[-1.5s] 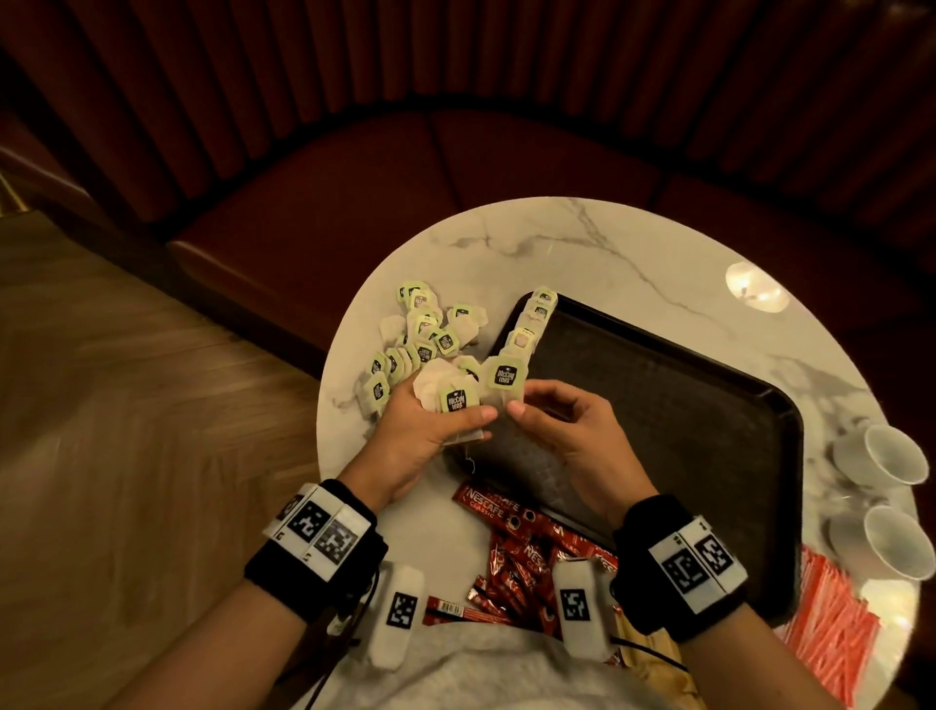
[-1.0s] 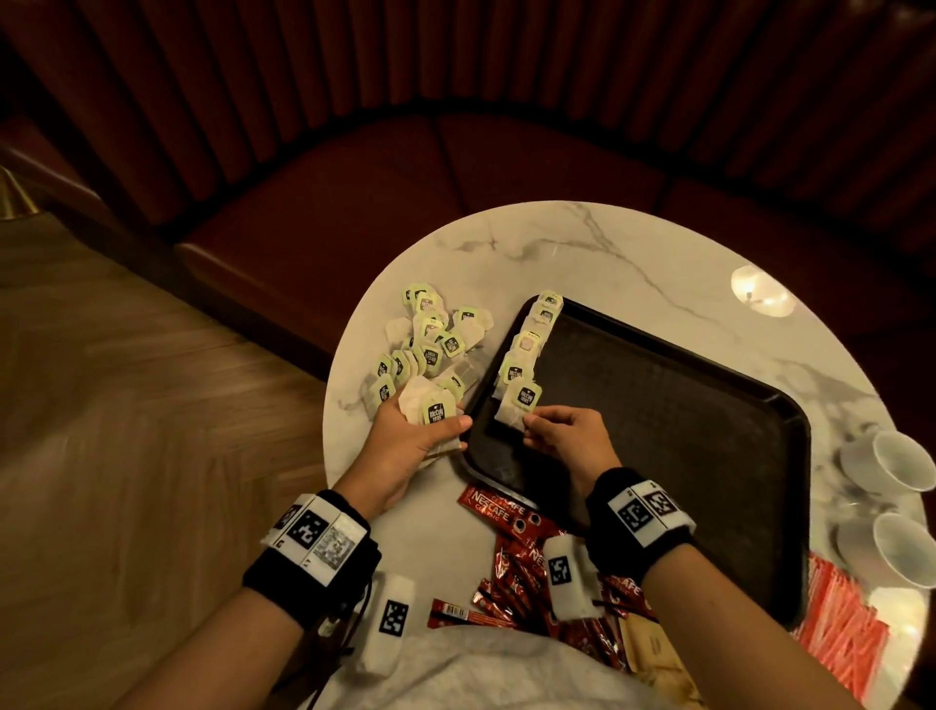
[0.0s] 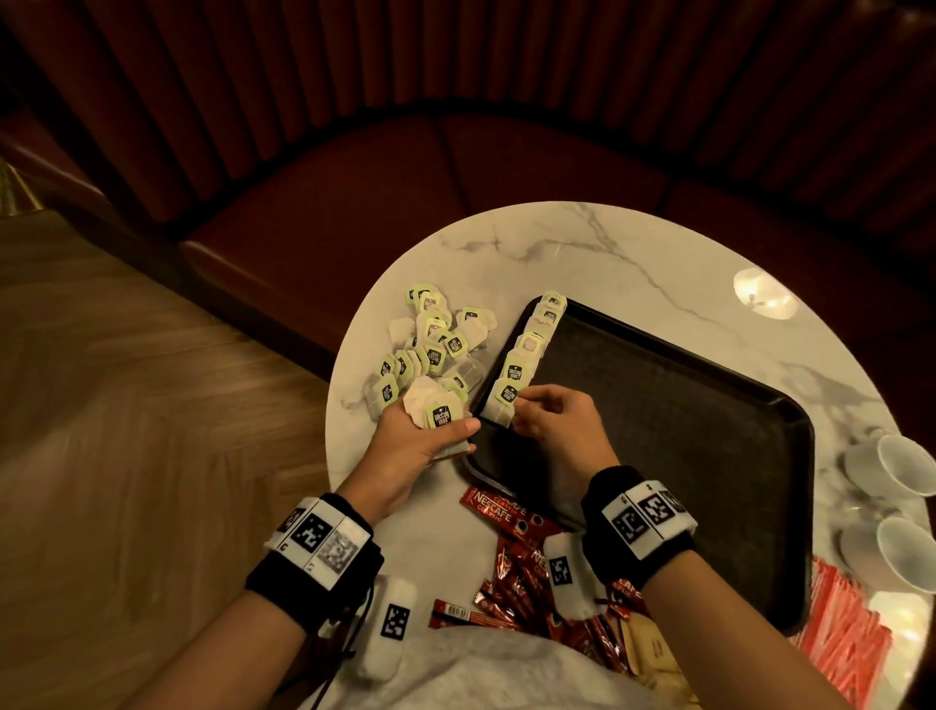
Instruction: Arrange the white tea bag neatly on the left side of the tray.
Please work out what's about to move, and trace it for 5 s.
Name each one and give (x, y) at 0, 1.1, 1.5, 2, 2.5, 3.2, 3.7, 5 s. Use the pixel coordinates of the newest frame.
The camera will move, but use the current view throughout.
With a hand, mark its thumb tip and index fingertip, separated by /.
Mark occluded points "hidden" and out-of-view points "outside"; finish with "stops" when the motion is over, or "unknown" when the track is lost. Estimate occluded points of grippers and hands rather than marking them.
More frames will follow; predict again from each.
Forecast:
white tea bag with green tag: (443, 417) (512, 401) (495, 423) stops
white tea bag with green tag: hidden hidden hidden (440, 410) (458, 409) (513, 371) (533, 357) (521, 388)
bunch of white tea bags: (431, 405) (423, 396) (418, 398) (425, 401) (441, 398) (456, 373) (453, 371) (459, 367)
left hand: (474, 426)/(462, 395) (448, 381)/(452, 371) (442, 376)/(448, 375) (434, 376)/(450, 373) (449, 379)/(468, 365) (476, 369)/(483, 355) (491, 368)/(490, 359) (512, 376)/(496, 361)
right hand: (519, 403)/(514, 398) (523, 422)/(527, 414) (500, 440)/(501, 438) (504, 423)/(509, 424) (475, 404)/(476, 399) (525, 399)/(518, 388) (546, 390)/(536, 373) (535, 417)/(513, 393)

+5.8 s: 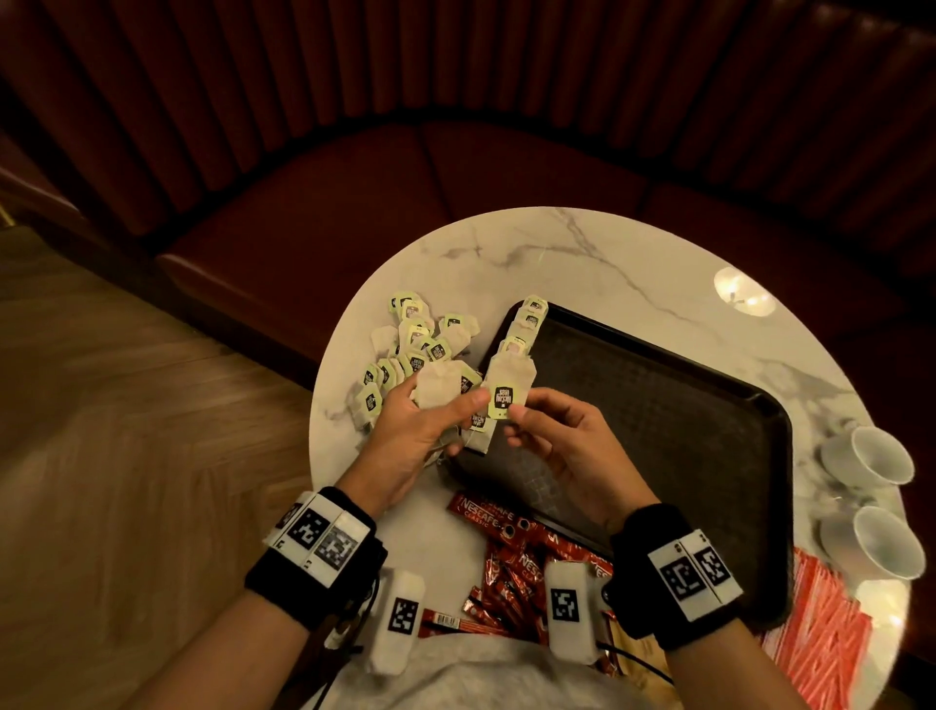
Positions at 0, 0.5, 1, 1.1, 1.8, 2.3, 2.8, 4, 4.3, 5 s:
white tea bag with green tag: (509, 385) (566, 358) (571, 326) (566, 324) (559, 319) stops
bunch of white tea bags: (440, 386) (425, 390) (412, 395) (413, 395) (427, 388) (459, 382) (463, 370) (453, 363) (432, 362) (442, 365)
left hand: (486, 394)/(473, 378) (460, 386)/(456, 381) (415, 367)/(436, 379) (417, 371)/(437, 380) (421, 364)/(448, 387) (439, 343)/(466, 355) (423, 337)/(480, 340) (496, 361)/(488, 355) (463, 350)/(465, 346) (473, 352)/(473, 352)
right hand: (518, 412)/(504, 401) (563, 380)/(559, 369) (567, 340)/(567, 338) (563, 336)/(565, 336) (573, 320)/(573, 323) (470, 384)/(465, 384) (452, 391)/(462, 374) (498, 372)/(501, 358) (525, 364)/(516, 352) (490, 404)/(479, 410)

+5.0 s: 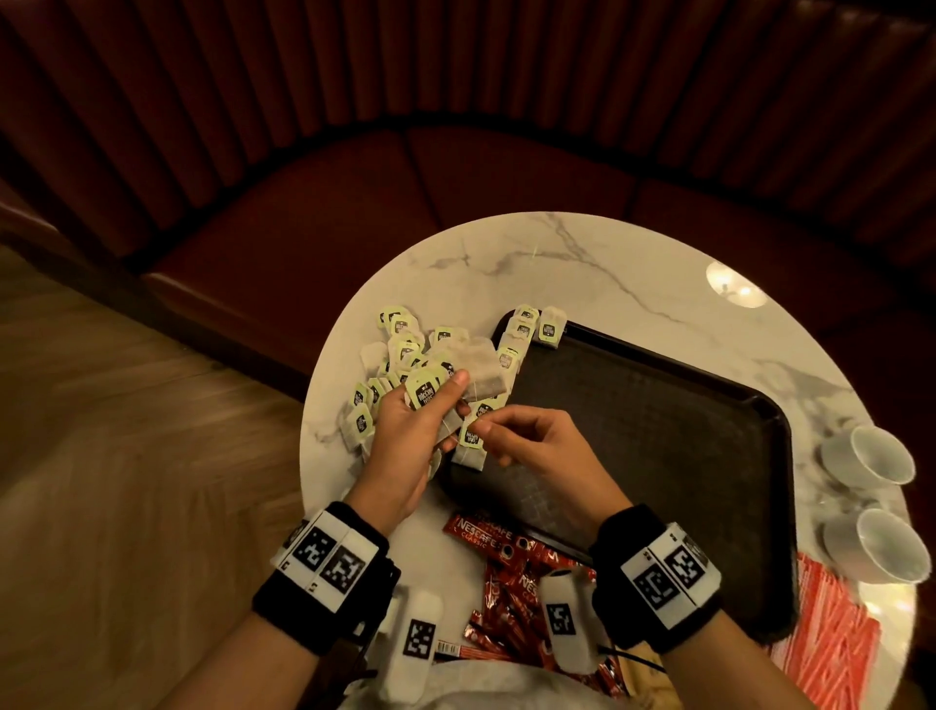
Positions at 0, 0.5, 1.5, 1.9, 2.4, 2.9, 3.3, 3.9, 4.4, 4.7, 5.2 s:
white tea bag: (480, 367) (489, 382) (479, 390) (498, 412) (503, 428) (506, 419) (544, 354) (548, 332) (549, 327) (550, 317) (550, 317)
white tea bag with green tag: hidden hidden hidden hidden hidden hidden hidden hidden hidden (444, 419) (458, 397)
bunch of white tea bags: (430, 386) (440, 392) (432, 387) (454, 394) (464, 401) (465, 397) (450, 406) (430, 412) (437, 408) (443, 390) (426, 381)
left hand: (462, 373)/(462, 372) (474, 388)/(471, 371) (464, 380)/(458, 362) (486, 397)/(480, 380) (497, 407)/(491, 395) (497, 397)/(492, 385) (475, 402)/(470, 391) (451, 403)/(450, 401) (447, 387)/(455, 389) (422, 361)/(452, 375) (413, 350)/(431, 343)
right hand: (481, 425)/(470, 431) (506, 429)/(499, 434) (489, 454)/(484, 457) (513, 431)/(508, 428) (518, 401)/(516, 395) (518, 391)/(510, 390) (551, 342)/(546, 332) (554, 320)/(552, 317) (566, 300)/(567, 298) (507, 371)/(505, 379) (469, 423)/(472, 393)

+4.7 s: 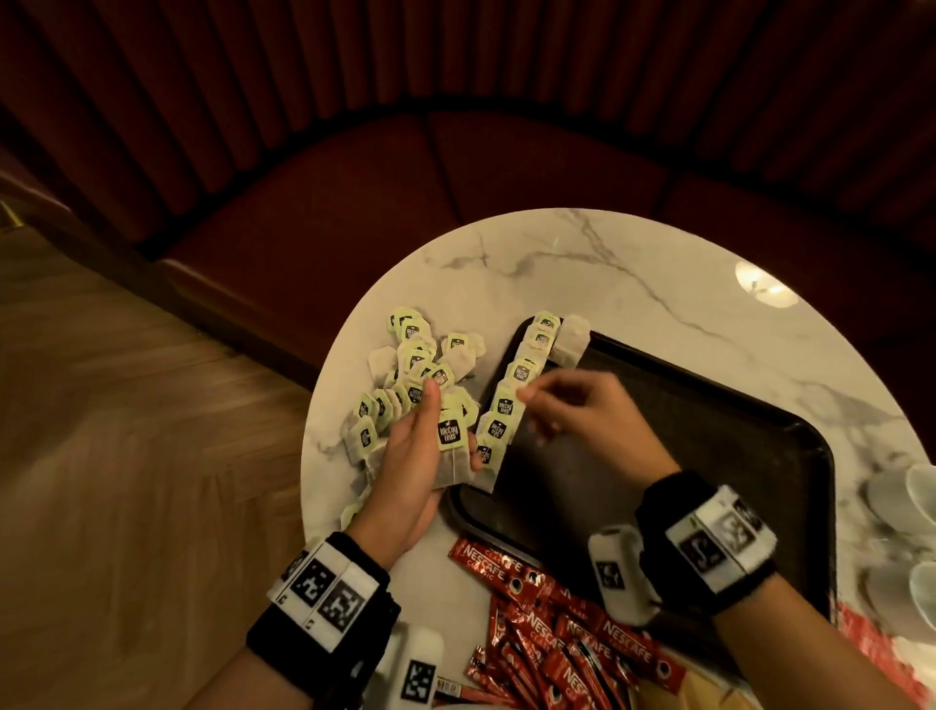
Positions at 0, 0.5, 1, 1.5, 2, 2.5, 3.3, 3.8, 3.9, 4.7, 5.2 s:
white tea bag with green tag: (452, 444) (468, 424) (516, 417) (572, 366) (566, 359) stops
white tea bag with green tag: hidden hidden (439, 422) (438, 428) (435, 429) (453, 428) (561, 373) (556, 381) stops
white tea bag with green tag: hidden hidden hidden hidden hidden hidden (442, 401) (443, 408) (445, 408) (478, 410) (499, 413)
bunch of white tea bags: (452, 411) (434, 404) (454, 406) (448, 417) (445, 417) (454, 398) hidden hidden hidden hidden hidden
left hand: (430, 381)/(463, 393) (420, 372)/(441, 360) (491, 415)/(478, 390) (475, 411)/(470, 398) (469, 412)/(465, 397) (445, 385)/(473, 380) (442, 397)/(450, 380) (442, 405)/(454, 390) (443, 404)/(455, 391) (468, 406)/(475, 385) (480, 413)/(485, 401)
right hand: (524, 395)/(520, 402) (479, 455)/(483, 419) (531, 432)/(524, 418) (578, 383)/(577, 380) (560, 369)/(575, 368) (510, 404)/(501, 405) (572, 395)/(566, 389) (563, 399)/(561, 398) (566, 397)/(563, 396) (493, 440)/(484, 425) (527, 433)/(521, 414)

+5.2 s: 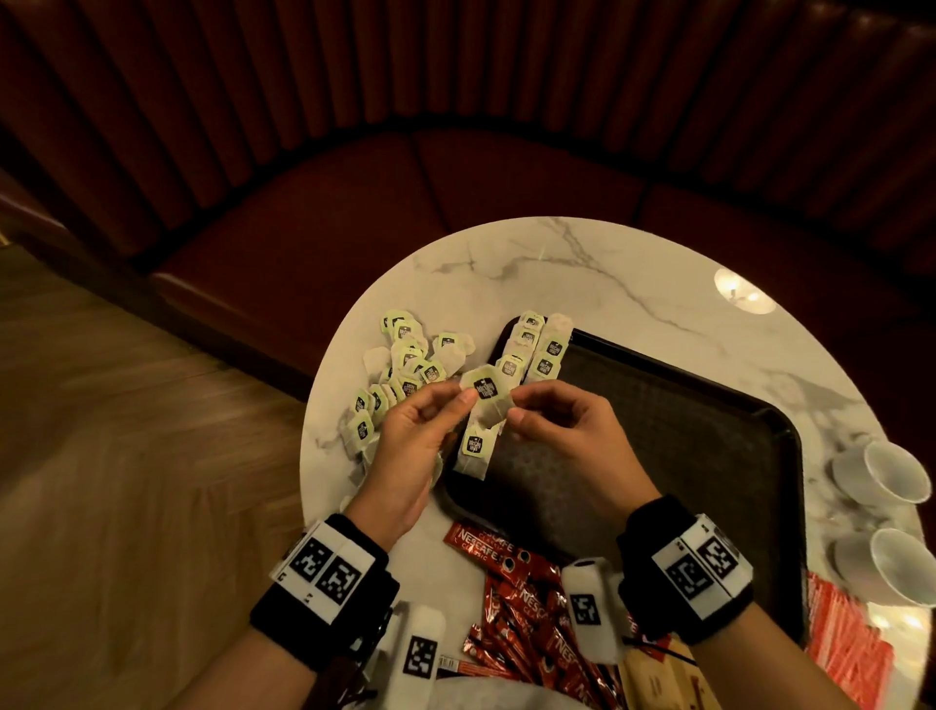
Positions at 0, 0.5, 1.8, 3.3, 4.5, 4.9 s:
white tea bag with green tag: (488, 395) (491, 400) (525, 408) stops
bunch of white tea bags: hidden hidden (380, 482) (393, 477) (402, 470) (412, 457)
left hand: (472, 397)/(476, 385) (473, 395)/(477, 382) (347, 530)/(344, 474) (401, 506)/(376, 464) (419, 491)/(416, 461) (421, 486)/(395, 450)
right hand: (515, 414)/(509, 398) (513, 415)/(506, 408) (431, 457)/(441, 437) (409, 463)/(420, 475) (416, 463)/(407, 452) (423, 458)/(420, 453)

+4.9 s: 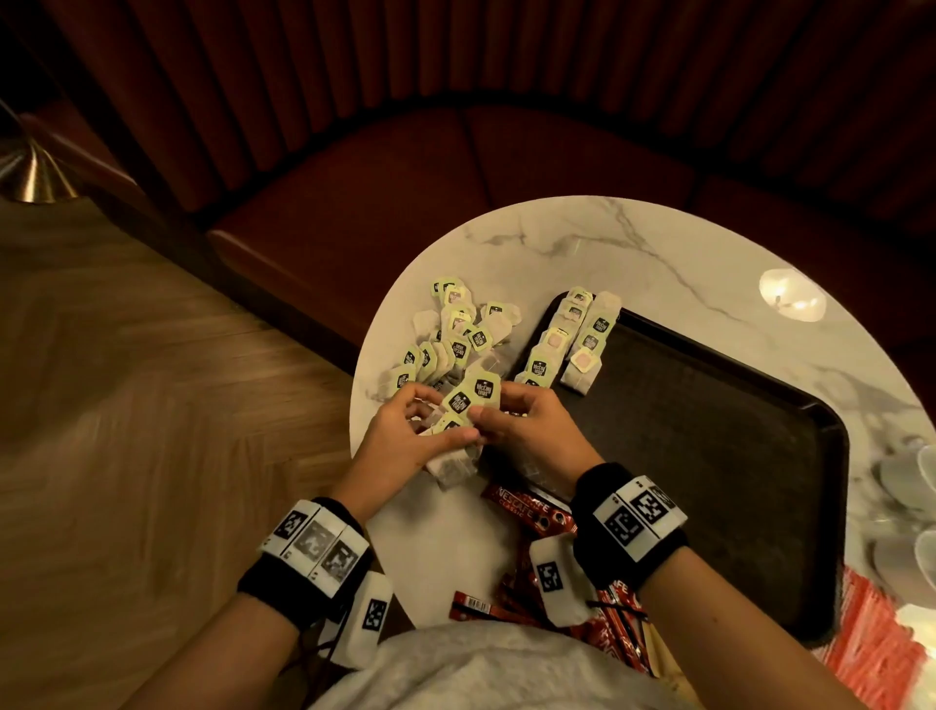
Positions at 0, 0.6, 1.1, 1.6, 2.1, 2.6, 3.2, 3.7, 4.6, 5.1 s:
white tea bag with green tag: hidden hidden hidden hidden (497, 355) (501, 354) (591, 389) (568, 375) (576, 368) (576, 368)
white tea bag with green tag: hidden hidden hidden hidden hidden (443, 358) (439, 384) (430, 387) (503, 369) (543, 379)
bunch of white tea bags: (462, 410) (466, 396) (456, 393) (438, 388) (422, 380) (432, 373) (424, 389) (417, 392) (452, 383) (451, 383)
left hand: (471, 436)/(445, 403) (434, 402)/(435, 378) (435, 353)/(437, 342) (439, 357)/(464, 346) (428, 349)/(438, 341) (473, 369)/(471, 352) (459, 388)/(457, 374) (450, 390)/(449, 376) (493, 375)/(494, 357) (486, 378)/(489, 366)
right hand: (473, 412)/(468, 408) (491, 385)/(477, 371) (463, 395)/(448, 379) (477, 395)/(460, 374) (522, 374)/(516, 351) (511, 384)/(506, 364) (596, 407)/(595, 405) (575, 393)/(578, 387) (517, 392)/(507, 382) (545, 404)/(544, 399)

